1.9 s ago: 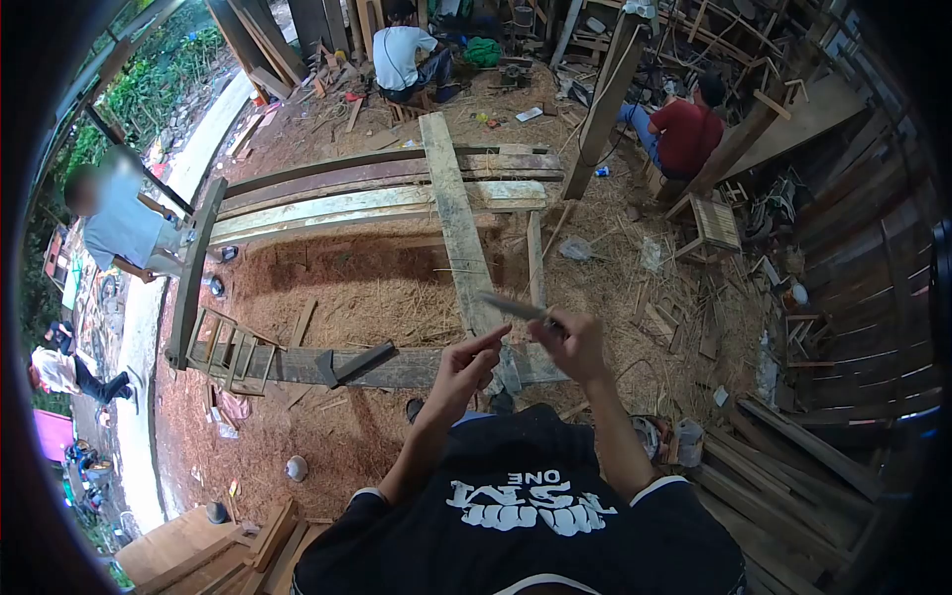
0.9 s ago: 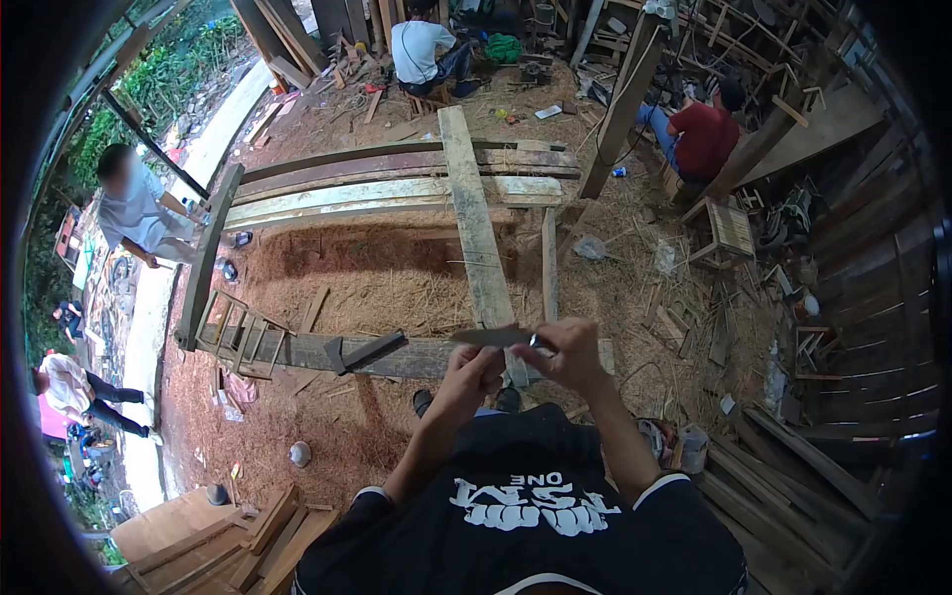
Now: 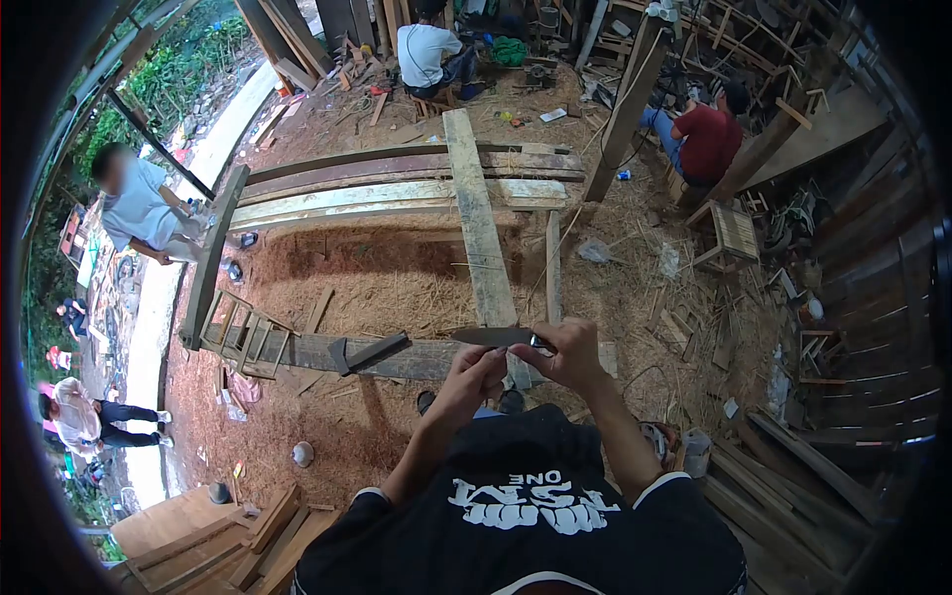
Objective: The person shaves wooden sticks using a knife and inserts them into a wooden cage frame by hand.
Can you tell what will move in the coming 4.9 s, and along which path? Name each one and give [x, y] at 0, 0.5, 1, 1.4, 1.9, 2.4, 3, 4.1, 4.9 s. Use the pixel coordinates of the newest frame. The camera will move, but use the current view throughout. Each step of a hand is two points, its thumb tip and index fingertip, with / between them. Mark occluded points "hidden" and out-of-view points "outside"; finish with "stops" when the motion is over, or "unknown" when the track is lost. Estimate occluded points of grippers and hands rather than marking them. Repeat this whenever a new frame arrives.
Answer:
knife with a dark handle: [510, 336] [525, 309] [519, 312] [516, 317] [523, 316] [504, 333] [517, 305] [536, 286] [548, 284]
thin wooden stick: [503, 350] [499, 336] [498, 327] [493, 333] [500, 336] [490, 348] [493, 345] [488, 341] [472, 334]
left hand: [497, 350]/[512, 333] [485, 354]/[502, 333] [485, 347]/[499, 328] [483, 347]/[497, 332] [491, 353]/[507, 337] [484, 355]/[499, 335] [481, 358]/[498, 339] [473, 353]/[488, 337] [461, 350]/[474, 338]
right hand: [509, 353]/[537, 344] [522, 326]/[548, 320] [516, 333]/[544, 326] [510, 339]/[536, 330] [520, 333]/[545, 325] [506, 346]/[535, 335] [516, 317]/[542, 318] [542, 291]/[565, 294] [542, 293]/[552, 283]

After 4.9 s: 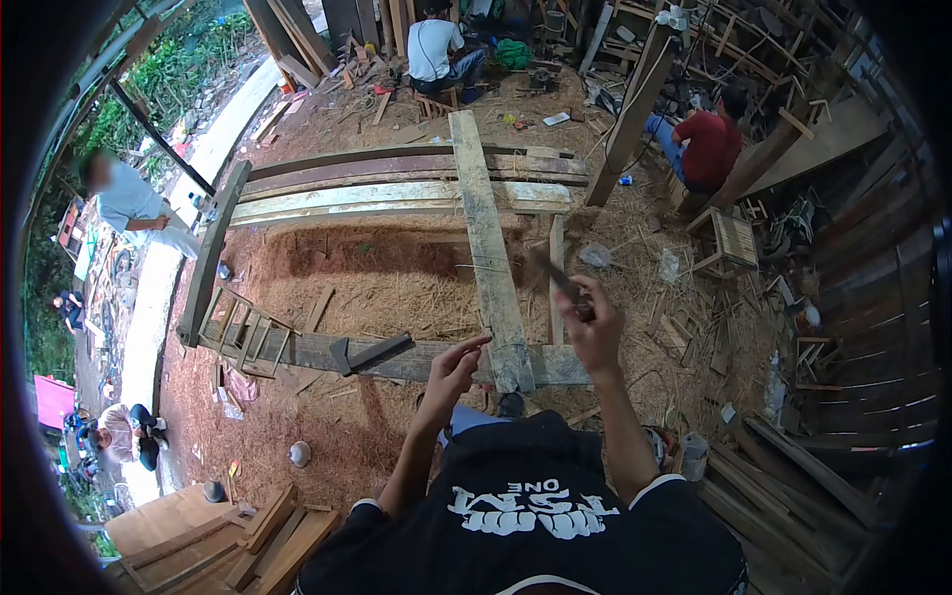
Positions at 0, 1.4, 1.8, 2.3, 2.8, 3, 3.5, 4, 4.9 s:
knife with a dark handle: [565, 287] [519, 323] [527, 312] [495, 325] [495, 338] [509, 321] [518, 307] [512, 319] [501, 334]
thin wooden stick: [486, 336] [483, 308] [477, 292] [487, 337] [491, 352] [488, 335] [492, 328] [489, 334] [488, 348]
left hand: [476, 352]/[488, 340] [478, 307]/[488, 302] [471, 305]/[481, 295] [481, 324]/[495, 308] [483, 339]/[498, 323] [483, 339]/[498, 321] [480, 342]/[496, 326] [479, 348]/[493, 343] [483, 361]/[497, 343]
right hand: [559, 296]/[568, 287] [504, 342]/[498, 345] [514, 319]/[513, 320] [494, 342]/[506, 311] [500, 350]/[512, 323] [509, 335]/[524, 316] [508, 325]/[524, 308] [509, 335]/[524, 317] [503, 345]/[503, 321]

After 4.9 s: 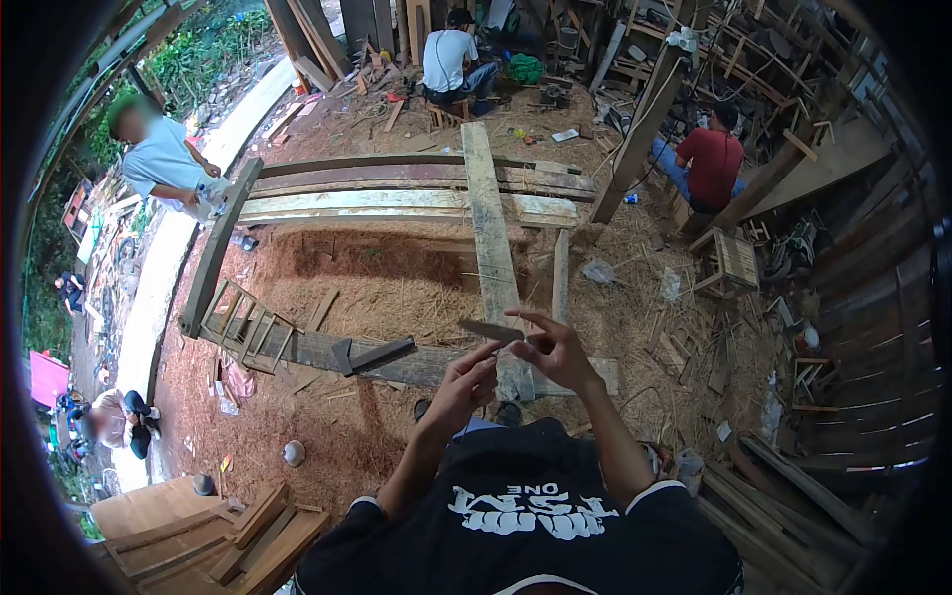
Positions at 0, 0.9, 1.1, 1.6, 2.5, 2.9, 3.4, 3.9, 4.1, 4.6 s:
knife with a dark handle: [509, 335] [537, 317] [529, 332] [518, 337] [525, 312] [506, 336] [510, 323] [526, 324] [518, 336] [525, 337]
thin wooden stick: [495, 348] [511, 338] [512, 345] [504, 352] [495, 326] [489, 355] [496, 340] [511, 338] [511, 346] [500, 354]
left hand: [491, 360]/[504, 344] [500, 347]/[514, 348] [506, 348]/[519, 333] [497, 343]/[513, 330] [486, 340]/[500, 318] [481, 347]/[492, 330] [485, 355]/[502, 335] [506, 343]/[520, 345] [502, 344]/[513, 352] [495, 350]/[509, 338]
right hand: [511, 345]/[511, 322] [535, 334]/[544, 305] [532, 349]/[540, 319] [523, 350]/[528, 323] [520, 333]/[526, 309] [513, 345]/[518, 320] [511, 334]/[507, 308] [528, 341]/[527, 312] [519, 354]/[523, 319] [533, 352]/[538, 319]

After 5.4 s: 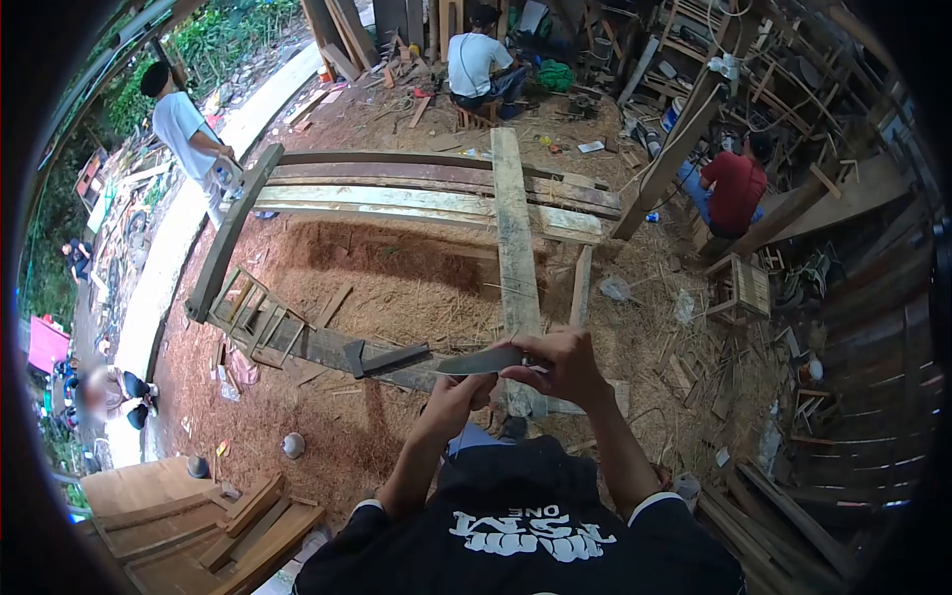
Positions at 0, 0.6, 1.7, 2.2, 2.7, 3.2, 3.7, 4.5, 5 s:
knife with a dark handle: [497, 358] [367, 332] [279, 317] [285, 316] [299, 331] [321, 308] [305, 316] [287, 315] [307, 302]
thin wooden stick: [489, 375] [361, 349] [292, 335] [301, 338] [303, 352] [283, 320] [279, 334] [287, 331] [285, 317]
left hand: [487, 366]/[499, 372] [360, 336]/[380, 317] [290, 326]/[309, 305] [297, 325]/[318, 304] [301, 339]/[324, 320] [278, 328]/[297, 306] [274, 341]/[295, 315] [279, 322]/[304, 303] [279, 328]/[298, 307]
right hand: [501, 374]/[510, 345] [362, 345]/[373, 320] [268, 330]/[293, 318] [273, 331]/[306, 319] [290, 345]/[323, 331] [306, 330]/[341, 319] [299, 313]/[329, 303] [275, 330]/[304, 318] [290, 320]/[321, 315]

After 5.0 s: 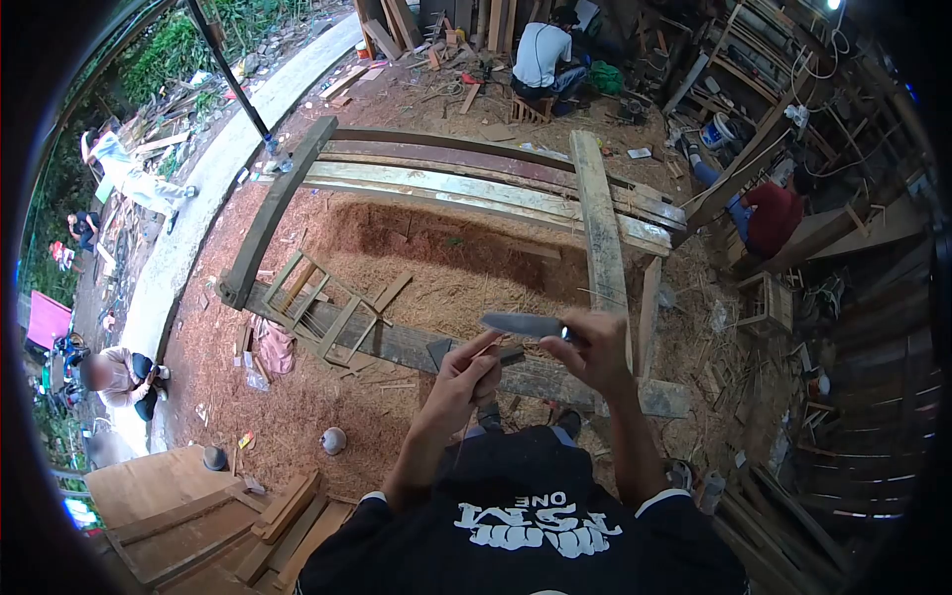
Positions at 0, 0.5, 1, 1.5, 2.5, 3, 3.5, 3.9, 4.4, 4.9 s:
knife with a dark handle: [541, 326] [607, 327] [619, 344] stops
thin wooden stick: [492, 339] [515, 334] [596, 344] [623, 359] [400, 308] [339, 294] [367, 313] [378, 315] [361, 327] [361, 327]
wooden cage frame: [320, 306] [320, 306] [320, 306] [320, 306] [320, 306] [321, 305] [351, 311] [362, 313] stops
left hand: [491, 354]/[503, 326] [512, 334]/[519, 326] [587, 342]/[587, 342] [611, 340]/[608, 341] [368, 328]/[366, 321] [319, 335]/[297, 337] [338, 343]/[314, 335] [351, 345]/[329, 336] stops
right hand: [534, 348]/[559, 341] [604, 343]/[608, 348] [623, 357]/[624, 354] [624, 358]/[631, 346] [407, 310]/[409, 314] [339, 295]/[345, 296] [366, 317]/[369, 317] [376, 318]/[380, 317] [363, 333]/[364, 332] [365, 332]/[367, 333]

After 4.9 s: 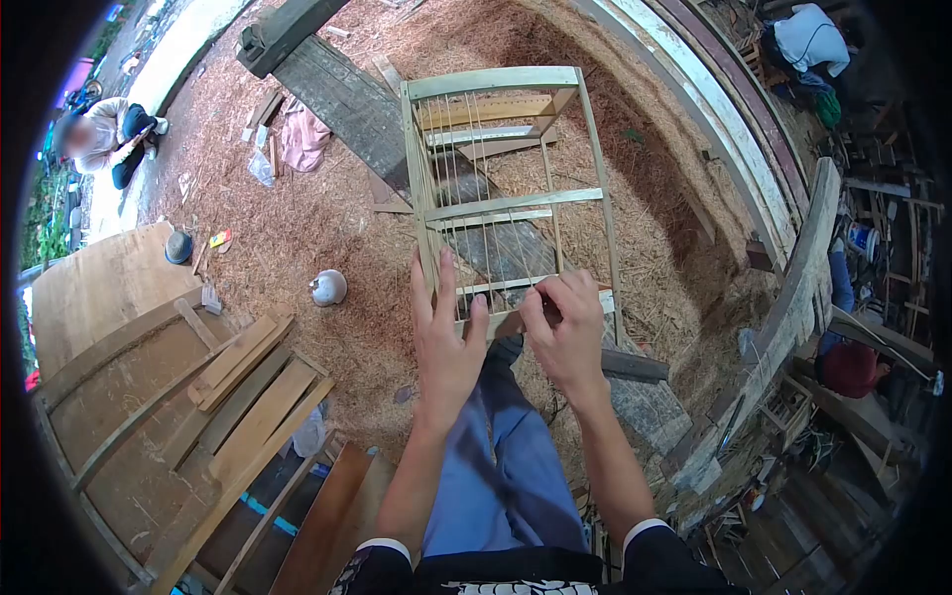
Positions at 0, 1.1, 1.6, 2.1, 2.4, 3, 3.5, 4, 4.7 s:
thin wooden stick: [528, 275] [530, 273] [518, 249] [518, 242] [512, 239] [507, 235] [495, 222] [501, 225] [511, 243]
left hand: [478, 299]/[443, 250] [481, 300]/[446, 248] [476, 301]/[446, 249] [479, 306]/[450, 256] [472, 309]/[440, 259] [469, 215]/[454, 171] [466, 220]/[466, 174] stops
right hand: [531, 294]/[538, 300] [533, 290]/[540, 294] [520, 260]/[526, 266] [520, 255]/[524, 265] [515, 253]/[523, 265] [505, 244]/[518, 257] [508, 230]/[519, 246] [511, 232]/[515, 238] [515, 252]/[521, 256]

